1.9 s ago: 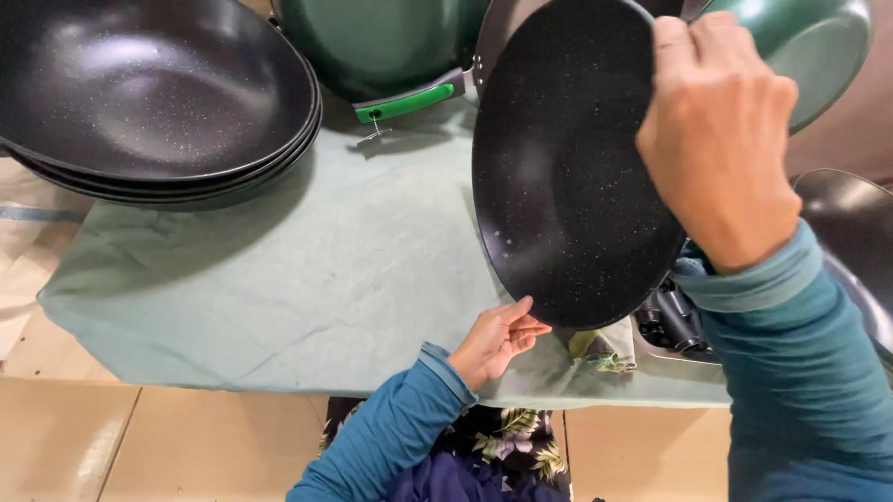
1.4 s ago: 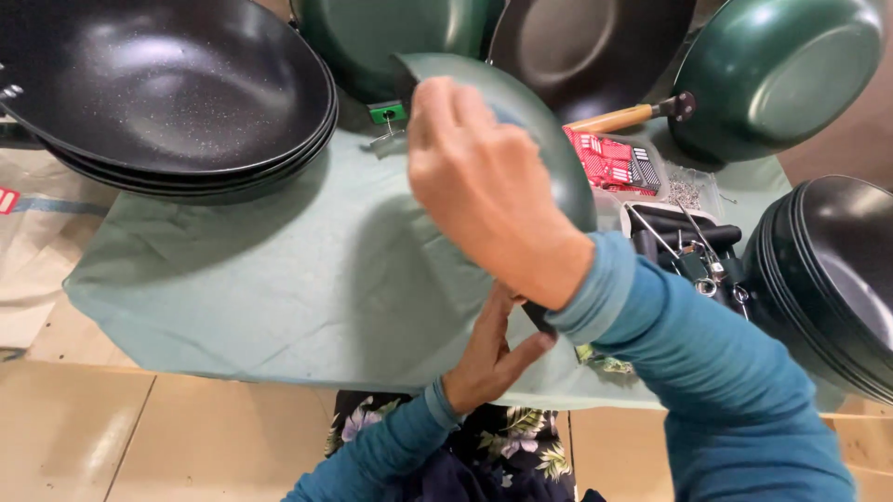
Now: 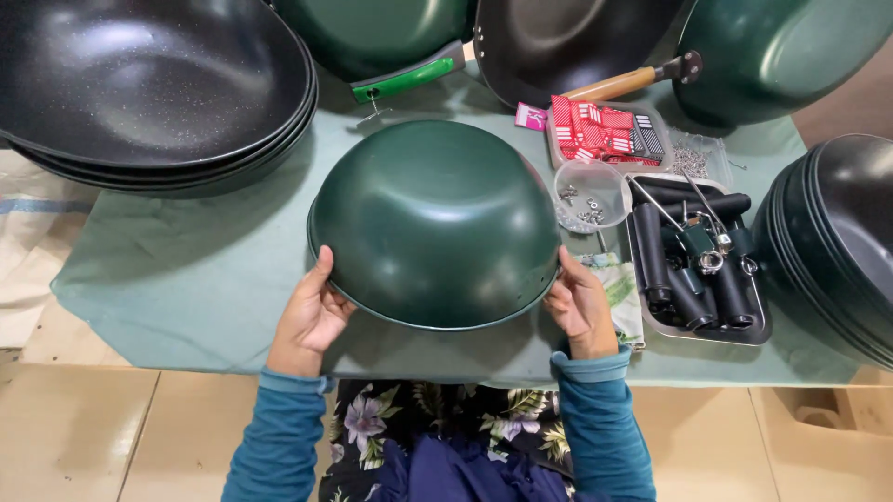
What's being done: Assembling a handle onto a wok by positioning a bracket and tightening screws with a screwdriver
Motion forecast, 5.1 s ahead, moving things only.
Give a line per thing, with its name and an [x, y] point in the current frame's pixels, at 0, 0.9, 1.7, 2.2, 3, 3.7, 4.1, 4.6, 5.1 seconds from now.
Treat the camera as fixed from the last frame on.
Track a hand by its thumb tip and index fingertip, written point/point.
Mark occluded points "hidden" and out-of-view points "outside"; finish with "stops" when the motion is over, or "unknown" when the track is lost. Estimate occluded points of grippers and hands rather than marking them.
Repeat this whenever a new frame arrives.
green wok with black interior: [435, 223] [444, 187] [440, 180] [439, 180] [442, 183] [442, 183] [441, 185] [441, 191] [437, 195]
folded green patterned cloth: [618, 297] [618, 297] [546, 290] [558, 295] [554, 303] [526, 306] [442, 313] [436, 316] [437, 319]
left hand: [326, 250]/[347, 259] [398, 269]/[406, 276] [388, 259]/[390, 265] [383, 259]/[387, 266] [384, 260]/[388, 269] [384, 260]/[388, 267] [385, 262]/[389, 267] [395, 281]/[384, 262] [384, 300]/[373, 275]
right hand: [563, 248]/[547, 249] [537, 278]/[534, 263] [570, 324]/[581, 299] [591, 340]/[605, 301] [570, 312]/[584, 297] [530, 331]/[531, 314] [444, 309]/[450, 290] [441, 320]/[449, 296] [452, 321]/[449, 303]

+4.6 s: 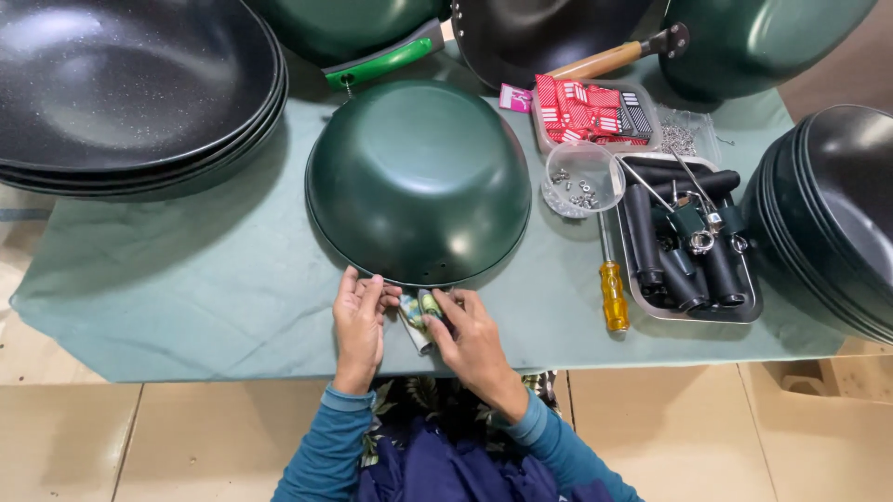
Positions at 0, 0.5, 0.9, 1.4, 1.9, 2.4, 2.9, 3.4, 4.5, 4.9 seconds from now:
shiny metal handle bracket: hidden hidden hidden hidden hidden [696, 230] [687, 215] [689, 221] [432, 163] [429, 163]
black wok handle with metal rod: [678, 280] [678, 280] [678, 280] [675, 275] [676, 265] [664, 283] [664, 279] [660, 282] stops
left hand: [376, 279]/[364, 259] [364, 302]/[352, 274] [471, 265]/[479, 242] [652, 261]/[664, 252] [651, 260]/[653, 237] [636, 249]/[651, 231] [632, 257]/[651, 231] [626, 267]/[640, 237] [405, 171]/[410, 151] [424, 175]/[427, 155]
right hand: [425, 318]/[433, 292] [436, 318]/[432, 299] [543, 295]/[536, 280] [698, 278]/[703, 260] [678, 272]/[688, 255] [687, 254]/[704, 248] [691, 247]/[702, 242] [708, 239]/[715, 231] [464, 168]/[467, 155] [474, 179]/[474, 168]

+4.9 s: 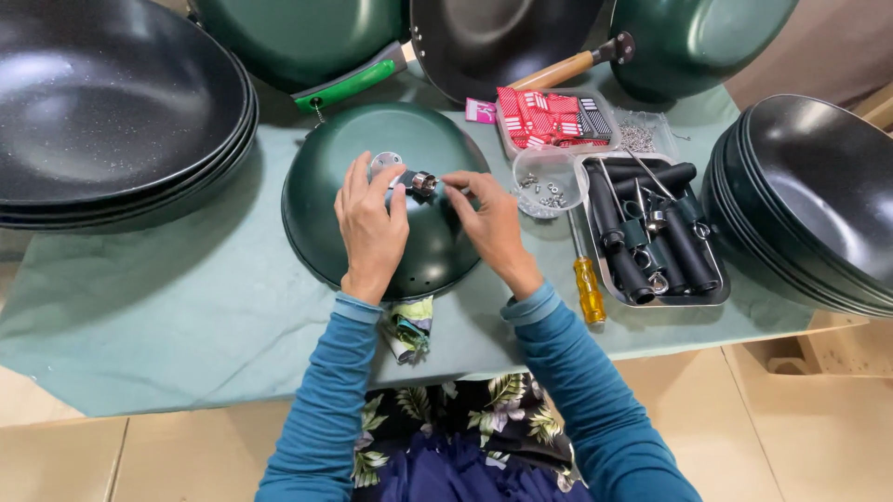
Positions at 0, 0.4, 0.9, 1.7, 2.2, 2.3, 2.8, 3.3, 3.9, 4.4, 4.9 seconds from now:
shiny metal handle bracket: [405, 177] [427, 179] [427, 179] [427, 179] [427, 179] [427, 179] [427, 179] [427, 179] [427, 179] [427, 179] [426, 194]
small silver screw: hidden hidden hidden hidden [547, 181] [548, 179] hidden hidden hidden [563, 156] hidden
left hand: [401, 188]/[401, 169] [505, 195]/[535, 182] [526, 202]/[542, 185] [530, 202]/[541, 189] [530, 205]/[541, 190] [531, 205]/[541, 191] [531, 207]/[541, 192] [530, 207]/[542, 192] [532, 209]/[543, 195] [427, 165]/[436, 144] [403, 189]/[402, 163]
right hand: [449, 189]/[447, 178] [540, 182]/[537, 176] [534, 208]/[531, 203] [539, 204]/[533, 196] [545, 173]/[546, 155] [548, 171]/[549, 154] [557, 167]/[557, 147] [549, 179]/[545, 166] [541, 203]/[539, 201] [565, 153]/[562, 155] [495, 203]/[490, 199]

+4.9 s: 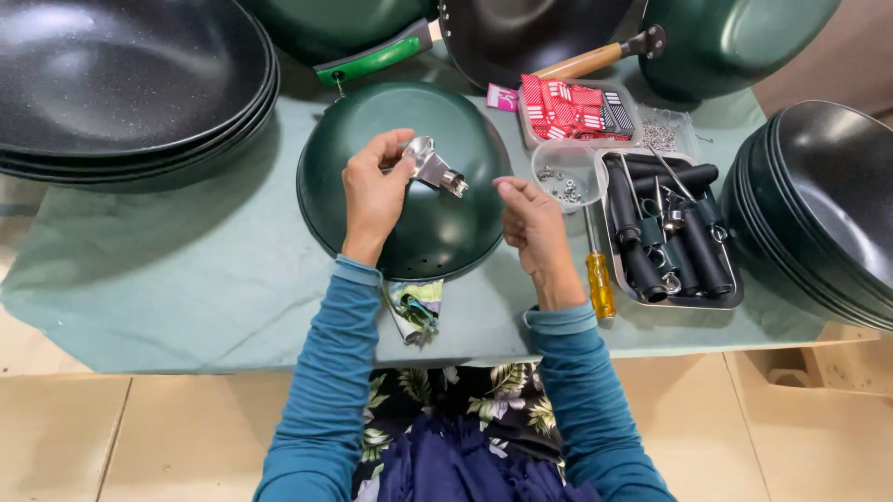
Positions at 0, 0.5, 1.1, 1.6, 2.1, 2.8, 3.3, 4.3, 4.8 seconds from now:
green wok with black interior: [405, 181] [405, 181] [405, 181] [405, 178] [410, 166] [410, 159] [406, 161] stops
shiny metal handle bracket: [434, 166] [432, 258] [448, 270] [451, 271] [461, 266] [482, 263] [467, 261] [425, 263] [422, 263]
left hand: [410, 163]/[411, 135] [416, 241]/[418, 218] [354, 270]/[345, 257] [355, 266]/[357, 262] [376, 264]/[362, 243] [393, 236]/[407, 236] [410, 242]/[422, 243] [432, 248]/[432, 244] [430, 250]/[427, 248]
right hand: [504, 183]/[499, 179] [452, 268]/[445, 267] [465, 280]/[458, 286] [475, 279]/[460, 285] [485, 277]/[465, 281] [500, 281]/[478, 280] [487, 280]/[465, 282] [442, 285]/[429, 289] [438, 286]/[429, 292]

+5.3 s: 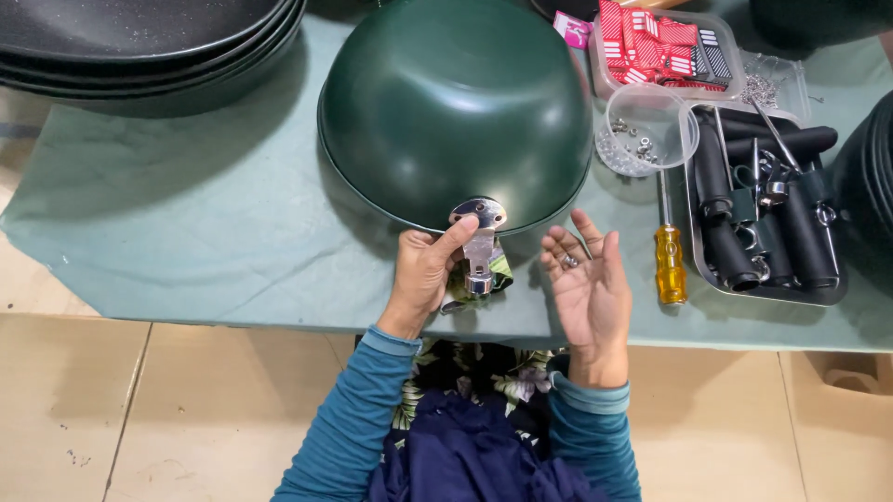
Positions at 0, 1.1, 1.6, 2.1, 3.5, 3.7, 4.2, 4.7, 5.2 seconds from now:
left hand: [478, 225]/[474, 219] [482, 218]/[478, 216] [482, 210]/[479, 205] [474, 204]/[470, 197] [477, 204]/[464, 207] [474, 209]/[462, 208] [464, 213]/[456, 203] stops
right hand: [609, 240]/[573, 217] [553, 266]/[549, 231] [560, 264]/[553, 230] [534, 227]/[525, 211] [483, 202]/[484, 189] [487, 207]/[488, 192] [522, 244]/[520, 229] [529, 248]/[524, 233] [526, 243]/[520, 226]

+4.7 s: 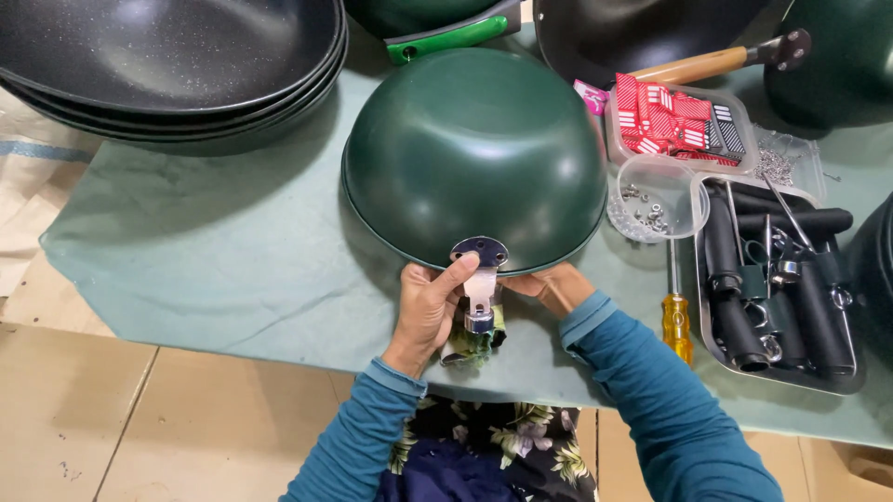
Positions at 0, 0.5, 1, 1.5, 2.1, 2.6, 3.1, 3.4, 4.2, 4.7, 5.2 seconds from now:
small silver screw: hidden hidden hidden hidden [484, 249] [478, 244] [480, 237] [480, 236] [496, 234] [494, 242] hidden
right hand: [541, 298]/[537, 282] [538, 292]/[533, 275] [542, 298]/[535, 280] [545, 301]/[537, 282] [550, 298]/[540, 277] [554, 303]/[543, 279] [547, 301]/[534, 274] [522, 263]/[509, 235] [616, 248]/[604, 227] [502, 233]/[496, 224] [505, 241]/[495, 235]

